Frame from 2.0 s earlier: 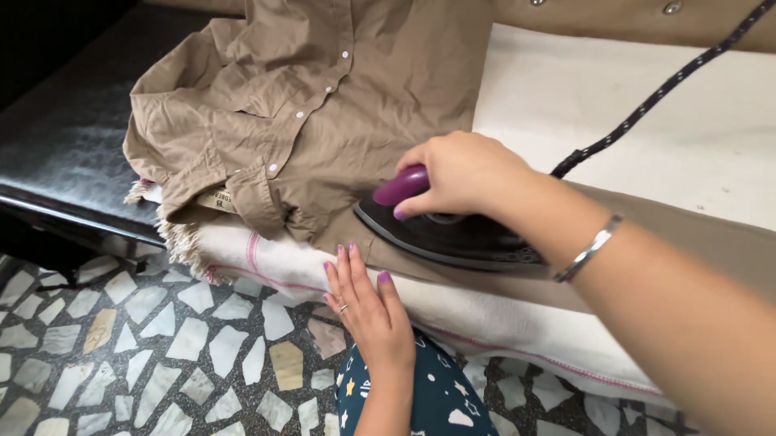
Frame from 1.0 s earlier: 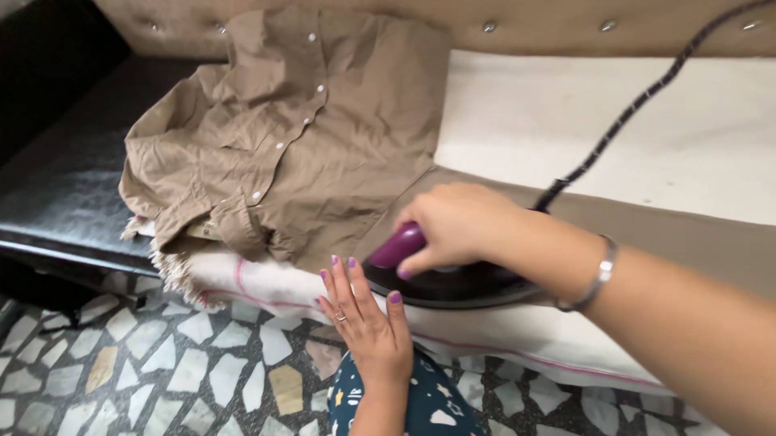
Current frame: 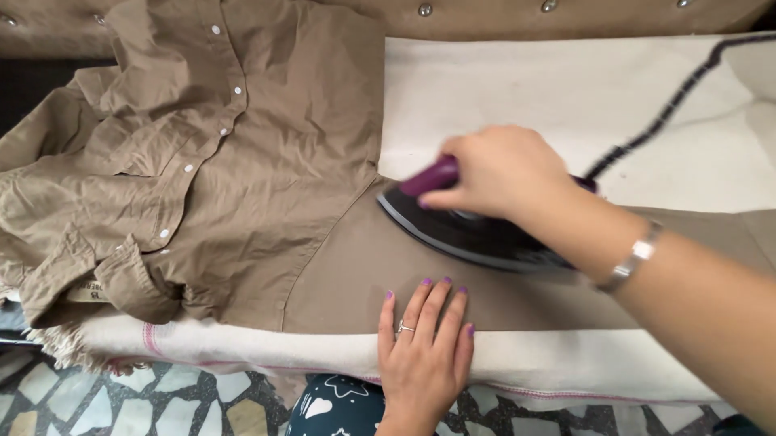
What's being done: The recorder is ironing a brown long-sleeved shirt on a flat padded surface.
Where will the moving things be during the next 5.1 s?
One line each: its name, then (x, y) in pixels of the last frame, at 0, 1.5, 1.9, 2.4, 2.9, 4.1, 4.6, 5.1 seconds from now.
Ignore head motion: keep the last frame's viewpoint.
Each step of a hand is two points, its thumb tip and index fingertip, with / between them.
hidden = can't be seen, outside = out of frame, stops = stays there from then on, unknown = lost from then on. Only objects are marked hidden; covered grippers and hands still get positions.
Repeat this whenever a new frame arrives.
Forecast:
purple and black iron: (479, 224) (548, 233) (489, 186) (599, 209) (515, 187) (692, 252) (698, 234) outside
left hand: (465, 326)/(458, 292) (514, 323)/(502, 285) (512, 320)/(505, 283) (507, 323)/(508, 286) (504, 317)/(508, 283) (575, 289)/(555, 244) (573, 293)/(562, 249) (665, 303)/(647, 258)
right hand: (428, 204)/(450, 172) (505, 219)/(516, 184) (454, 180)/(461, 143) (565, 200)/(564, 161) (483, 186)/(484, 148) (653, 242)/(657, 196) (674, 230)/(659, 189) outside

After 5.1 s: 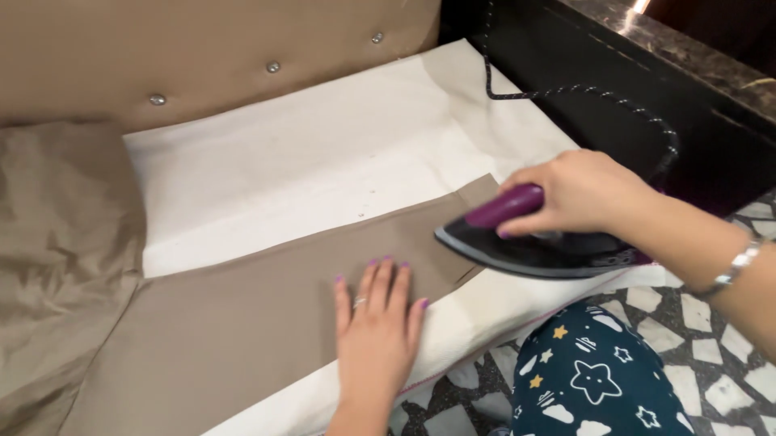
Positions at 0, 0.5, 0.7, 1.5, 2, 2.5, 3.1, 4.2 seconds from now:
purple and black iron: (542, 240) (521, 206) (539, 233) (514, 161) (474, 149) (470, 143) stops
brown long-sleeved shirt: (103, 309) (103, 309) (103, 309) (103, 309) (103, 309) (103, 309) (218, 315) (112, 392)
left hand: (417, 300)/(396, 267) (472, 289)/(450, 253) (473, 287)/(451, 253) (476, 296)/(459, 262) (477, 299)/(464, 268) (475, 303)/(468, 271) (483, 300)/(474, 267) (467, 312)/(461, 272)
right hand: (503, 238)/(504, 196) (488, 193)/(498, 166) (515, 229)/(507, 192) (446, 154)/(467, 131) (440, 191)/(423, 163) (491, 193)/(466, 169) (536, 253)/(525, 241) (541, 247)/(533, 237)

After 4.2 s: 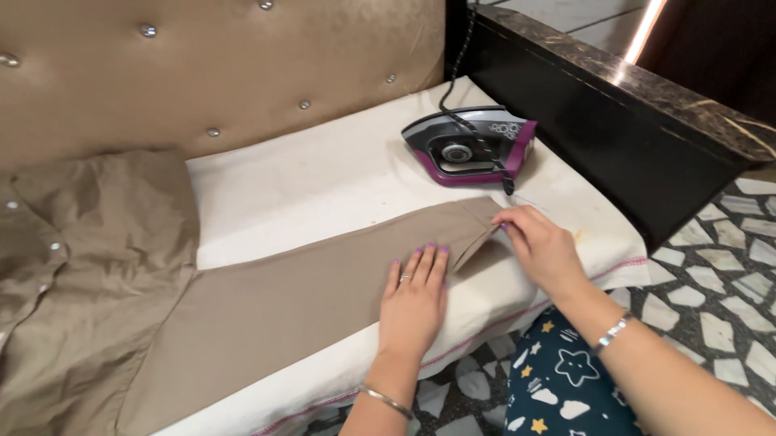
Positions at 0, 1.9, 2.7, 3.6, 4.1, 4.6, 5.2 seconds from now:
purple and black iron: (469, 148) (469, 148) (469, 148) (469, 148) (469, 148) (471, 151) (345, 241)
brown long-sleeved shirt: (152, 309) (118, 268) (224, 214) (212, 205) (126, 272) stops
left hand: (442, 285)/(439, 250) outside (175, 179)/(151, 156) (471, 305)/(461, 283) (474, 325)/(473, 294) (464, 338)/(469, 303) (214, 314)/(189, 280)
right hand: (505, 227)/(499, 218) (446, 247)/(433, 244) (500, 221)/(492, 217) (498, 238)/(498, 214) (447, 211)/(442, 184) (417, 165)/(448, 146) (271, 242)/(300, 217)

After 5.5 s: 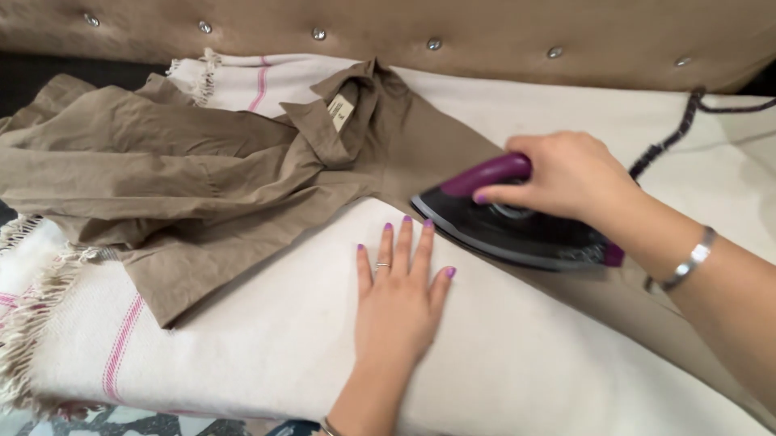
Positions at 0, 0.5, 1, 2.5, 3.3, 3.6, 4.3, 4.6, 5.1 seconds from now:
purple and black iron: (515, 220) (449, 178) (569, 250) (518, 218) (459, 131) (471, 139) (509, 187) (485, 151) (479, 147)
left hand: (450, 272)/(425, 222) (459, 274)/(431, 225) (468, 285)/(443, 235) (495, 293)/(469, 243) (510, 292)/(486, 242) (510, 290)/(489, 240) (501, 303)/(479, 250) (506, 297)/(484, 246) (495, 292)/(474, 241)
right hand: (479, 199)/(523, 175) (411, 155)/(443, 133) (538, 226)/(560, 214) (497, 189)/(522, 174) (438, 94)/(471, 72) (449, 105)/(486, 89) (496, 152)/(529, 134) (471, 115)/(502, 98) (456, 111)/(491, 91)

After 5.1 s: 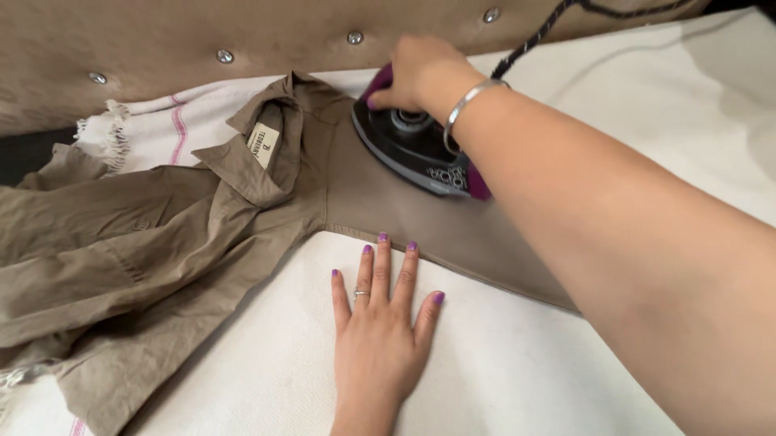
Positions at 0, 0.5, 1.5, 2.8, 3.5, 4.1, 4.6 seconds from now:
purple and black iron: (418, 137) (522, 242) (361, 174) (395, 165) (409, 159) (489, 257) (419, 169)
left hand: (438, 294)/(408, 243) (423, 309)/(394, 261) (402, 281)/(367, 241) (449, 297)/(415, 258) (439, 294)/(403, 248) (441, 307)/(409, 270) (450, 311)/(422, 271)
right hand: (373, 107)/(407, 78) (471, 227)/(472, 193) (310, 158)/(327, 123) (350, 142)/(378, 113) (359, 135)/(410, 120) (438, 230)/(479, 201) (376, 147)/(411, 113)

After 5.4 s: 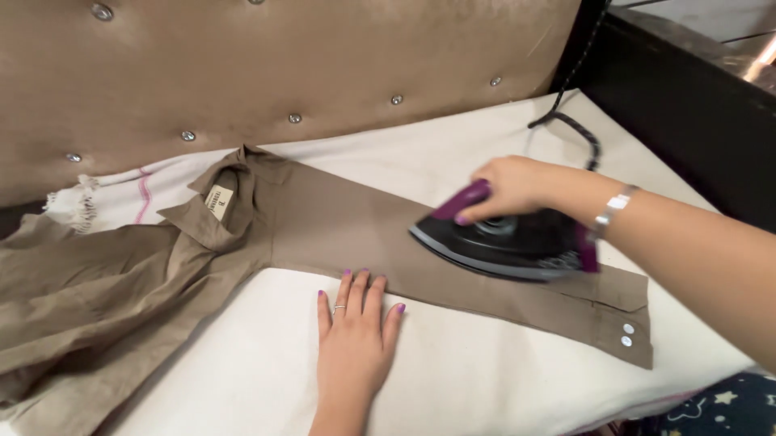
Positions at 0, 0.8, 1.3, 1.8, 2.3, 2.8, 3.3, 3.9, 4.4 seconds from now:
purple and black iron: (501, 236) (435, 191) (489, 212) (585, 228) (495, 217) (578, 276) (575, 283) (564, 279) (477, 265)
left hand: (398, 308)/(377, 278) (431, 293)/(407, 262) (425, 298)/(406, 266) (432, 306)/(414, 270) (436, 301)/(416, 266) (435, 301)/(416, 270) (438, 300)/(419, 268) (436, 300)/(417, 267) (382, 319)/(351, 272)
right hand: (465, 224)/(480, 204) (401, 176)/(428, 156) (454, 197)/(473, 182) (547, 212)/(565, 196) (458, 202)/(487, 183) (537, 268)/(559, 252) (541, 283)/(557, 258) (525, 275)/(541, 247) (434, 256)/(459, 231)

